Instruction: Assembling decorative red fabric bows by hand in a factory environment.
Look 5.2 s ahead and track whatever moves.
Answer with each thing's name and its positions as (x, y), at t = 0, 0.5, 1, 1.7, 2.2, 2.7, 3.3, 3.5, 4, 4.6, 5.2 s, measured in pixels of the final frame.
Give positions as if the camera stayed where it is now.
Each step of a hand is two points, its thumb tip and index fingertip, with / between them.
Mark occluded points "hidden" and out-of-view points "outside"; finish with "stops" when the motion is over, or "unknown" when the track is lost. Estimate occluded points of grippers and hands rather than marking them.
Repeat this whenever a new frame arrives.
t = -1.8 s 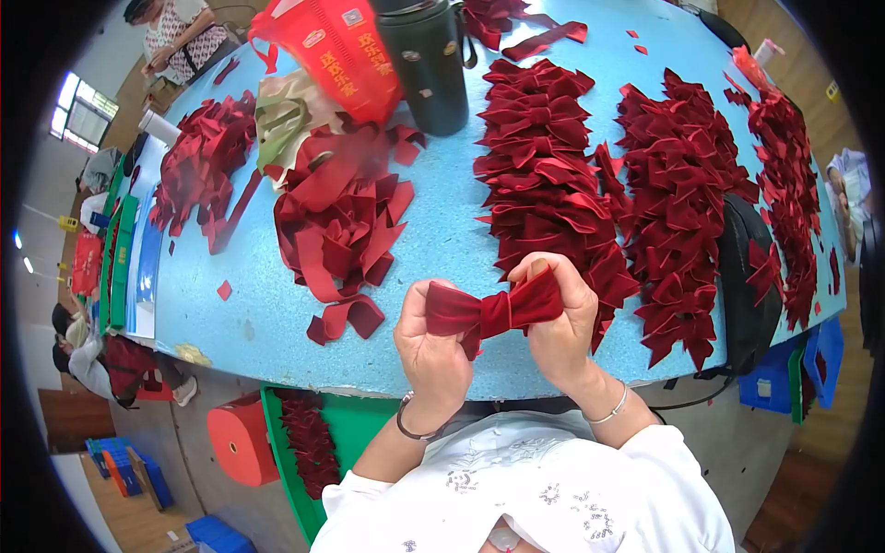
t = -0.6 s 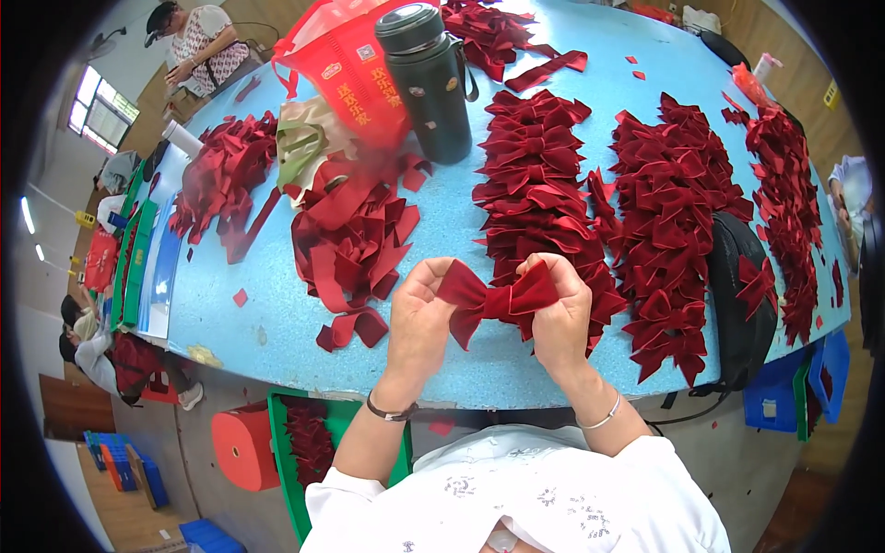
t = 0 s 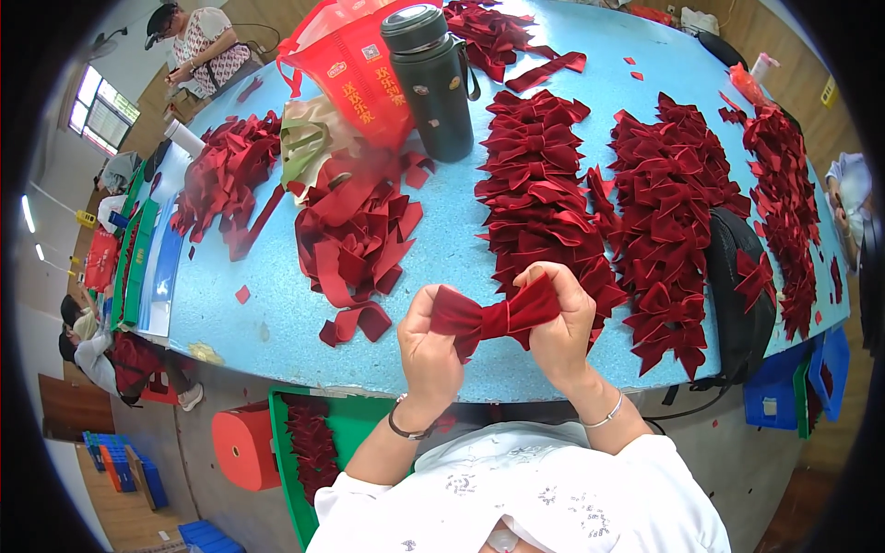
red velvet bow: (494, 319) (498, 320) (500, 306) (477, 310) (505, 342) (520, 308) (499, 330) (502, 334) (506, 335) (503, 345) (503, 349)
left hand: (454, 298)/(464, 303) (469, 317)/(478, 315) (457, 290)/(463, 283) (448, 281)/(448, 276) (494, 304)/(493, 295) (417, 311)/(414, 269) (498, 343)/(500, 332) (497, 351)/(498, 340) (495, 335)/(498, 338) (486, 329)/(483, 360) (493, 333)/(492, 353)
right hand: (530, 279)/(523, 278) (533, 281)/(528, 277) (531, 273)/(525, 269) (522, 332)/(534, 284) (506, 359)/(496, 341) (522, 312)/(519, 306) (515, 314)/(510, 307) (513, 325)/(516, 335) (517, 323)/(520, 335) (518, 342)/(520, 347) (527, 348)/(532, 342)

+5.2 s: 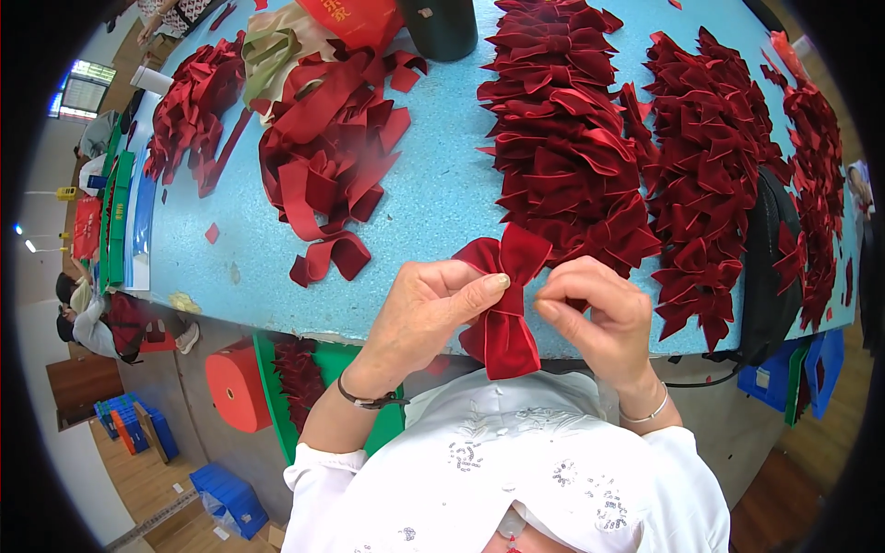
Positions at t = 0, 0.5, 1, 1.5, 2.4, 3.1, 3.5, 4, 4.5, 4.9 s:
red velvet bow: (507, 301) (506, 311) (506, 313) (517, 316) (516, 310) (522, 299) (515, 314) (511, 314) (516, 287) (528, 334)
left hand: (496, 281)/(493, 305) (507, 288)/(505, 305) (506, 287)/(502, 310) (509, 293)/(500, 316) (522, 328)/(526, 302) (463, 280)/(454, 240) (496, 292)/(498, 272) (506, 272)/(508, 260) (519, 301)/(520, 279) (524, 327)/(522, 316)
right hand: (539, 304)/(545, 296) (534, 319)/(536, 311) (546, 314)/(540, 315) (540, 332)/(550, 321) (554, 325)/(556, 316) (546, 313)/(546, 291) (532, 329)/(534, 301) (521, 336)/(525, 312) (527, 310)/(531, 288) (536, 279)/(535, 275)

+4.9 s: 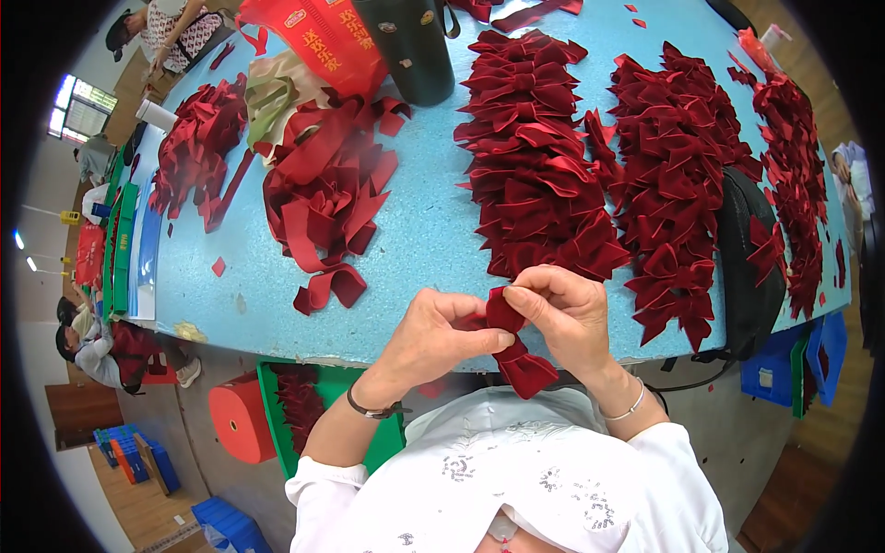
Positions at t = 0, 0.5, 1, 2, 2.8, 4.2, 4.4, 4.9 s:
red velvet bow: (509, 346) (506, 340) (505, 347) (498, 322) (498, 322) (503, 317) (500, 319) (496, 323)
left hand: (505, 339)/(504, 331) (502, 327)/(505, 317) (500, 336)/(501, 326) (421, 270)/(412, 234) (482, 326)/(483, 308) (488, 321)/(478, 324) (489, 317)/(483, 318) (457, 296)/(451, 270)
right hand: (512, 295)/(511, 292) (521, 290)/(518, 278) (520, 298)/(526, 268) (504, 331)/(504, 301) (501, 319)/(496, 297) (509, 312)/(505, 309) (506, 312)/(505, 307) (496, 321)/(494, 309)

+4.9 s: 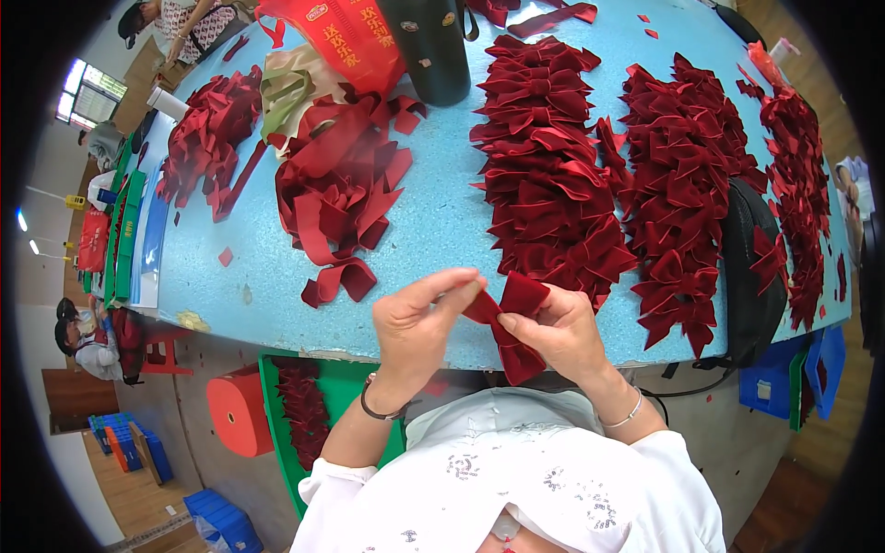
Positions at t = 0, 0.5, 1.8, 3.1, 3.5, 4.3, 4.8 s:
red velvet bow: (506, 321) (496, 302) (489, 289) (484, 315) (499, 333) (512, 334) (511, 328)
left hand: (469, 293)/(464, 267) (506, 319)/(500, 290) (442, 283)/(431, 255) (484, 299)/(488, 291) (502, 320)/(509, 311) (515, 339)/(520, 328) (511, 315)/(509, 286)
right hand: (506, 319)/(504, 307) (510, 301)/(503, 285) (536, 291)/(534, 282) (531, 306)/(534, 304) (534, 299)/(533, 280) (525, 300)/(526, 295) (523, 295)/(525, 288)

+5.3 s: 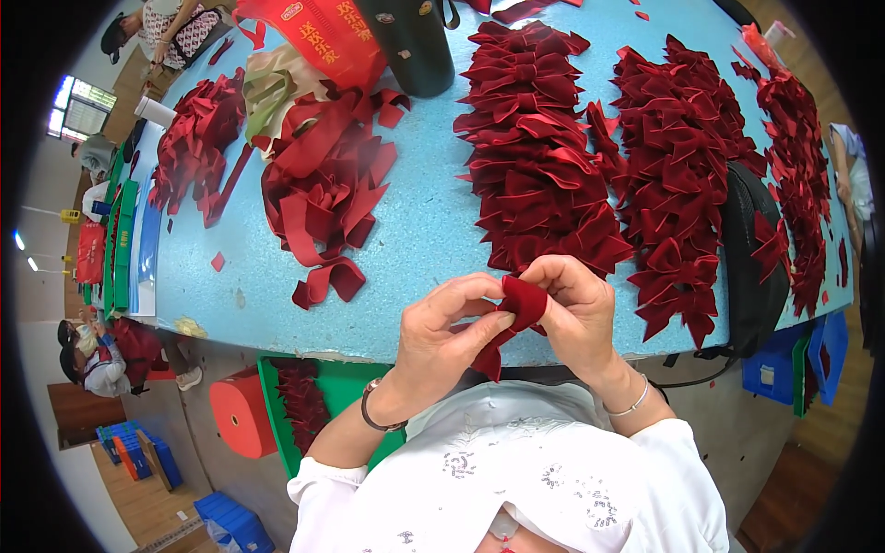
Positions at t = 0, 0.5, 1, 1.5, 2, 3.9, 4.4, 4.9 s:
red velvet bow: (509, 322) (510, 328) (505, 335) (498, 322) (496, 327) (521, 324) (507, 318) (499, 349)
left hand: (508, 320)/(503, 286) (502, 322)/(501, 293) (506, 319)/(502, 301) (488, 304)/(484, 295) (489, 302)/(483, 295) (518, 323)/(532, 297) (509, 304)/(522, 300) (518, 317)/(525, 312)
right hand: (519, 289)/(524, 282) (526, 288)/(527, 283) (525, 293)/(527, 289) (525, 304)/(529, 295) (515, 333)/(524, 317) (530, 306)/(527, 301) (559, 265)/(557, 257) (516, 290)/(520, 281)

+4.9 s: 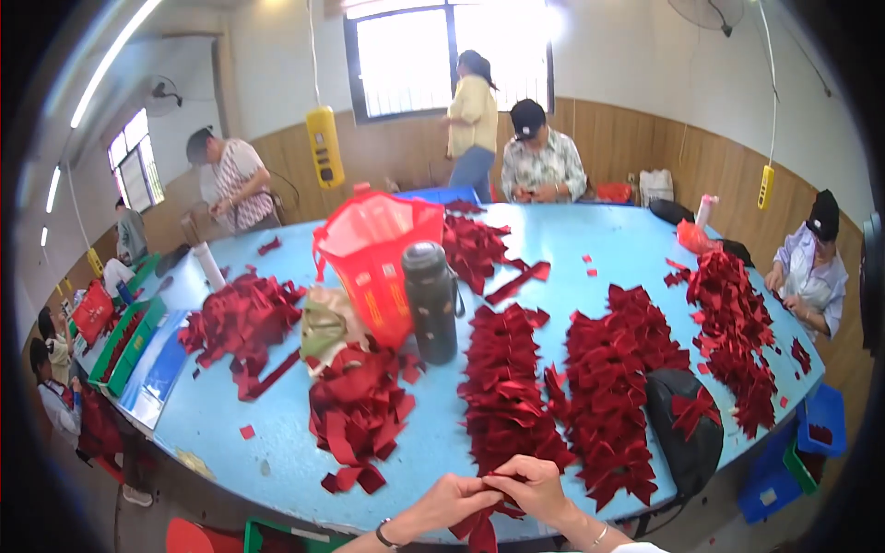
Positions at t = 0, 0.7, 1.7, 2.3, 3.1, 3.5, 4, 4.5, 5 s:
red velvet bow: (483, 517) (451, 506) (428, 510) (446, 504) (457, 506) (455, 505) (450, 507) (449, 519) (443, 481)
left hand: (494, 496)/(500, 496) (461, 492)/(472, 488) (441, 492)/(441, 499) (458, 481)/(463, 485) (464, 481)/(473, 478) (464, 485)/(472, 480) (461, 485)/(471, 479) (462, 492)/(466, 489) (438, 465)/(442, 462)
right hand: (492, 479)/(495, 474) (458, 472)/(459, 471) (430, 475)/(433, 472) (453, 468)/(454, 469) (461, 468)/(462, 470) (459, 465)/(459, 467) (453, 466)/(454, 466) (455, 474)/(458, 478) (485, 444)/(483, 439)

